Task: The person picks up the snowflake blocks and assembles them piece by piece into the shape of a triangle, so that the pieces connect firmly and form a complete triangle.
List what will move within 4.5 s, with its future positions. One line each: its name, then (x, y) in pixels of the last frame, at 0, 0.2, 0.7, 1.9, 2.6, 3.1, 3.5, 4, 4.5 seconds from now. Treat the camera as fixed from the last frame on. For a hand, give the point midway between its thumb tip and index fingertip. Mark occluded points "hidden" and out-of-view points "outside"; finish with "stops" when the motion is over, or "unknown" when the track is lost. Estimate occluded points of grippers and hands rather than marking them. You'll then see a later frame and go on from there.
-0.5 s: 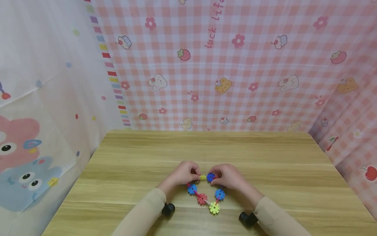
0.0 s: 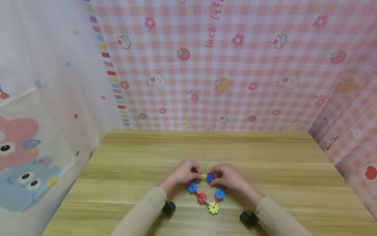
colorful snowflake block triangle: (206, 191) (206, 191) (207, 190) (204, 184) (205, 181) stops
left hand: (199, 174) (200, 174) (202, 173) (192, 164) (196, 168) (199, 164) (206, 164) stops
right hand: (207, 176) (207, 177) (207, 178) (212, 175) (214, 179) (214, 178) stops

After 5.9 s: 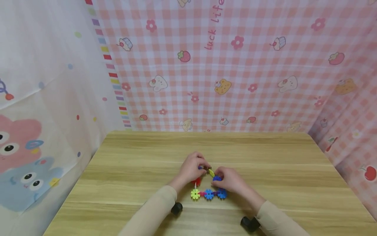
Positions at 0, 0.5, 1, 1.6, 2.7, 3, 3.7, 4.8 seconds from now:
colorful snowflake block triangle: (207, 183) (207, 184) (209, 190) stops
left hand: (206, 167) (206, 167) (209, 172) (214, 178) (211, 174) (211, 174) (211, 172) (198, 175)
right hand: (211, 177) (217, 176) (218, 178) (219, 178) (219, 177) (218, 178) (218, 178) (202, 173)

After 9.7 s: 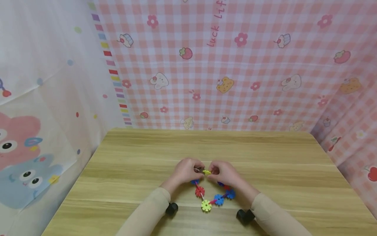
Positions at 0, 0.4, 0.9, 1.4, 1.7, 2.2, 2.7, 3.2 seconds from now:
right hand: (207, 173) (215, 178) (217, 180) (213, 179) stops

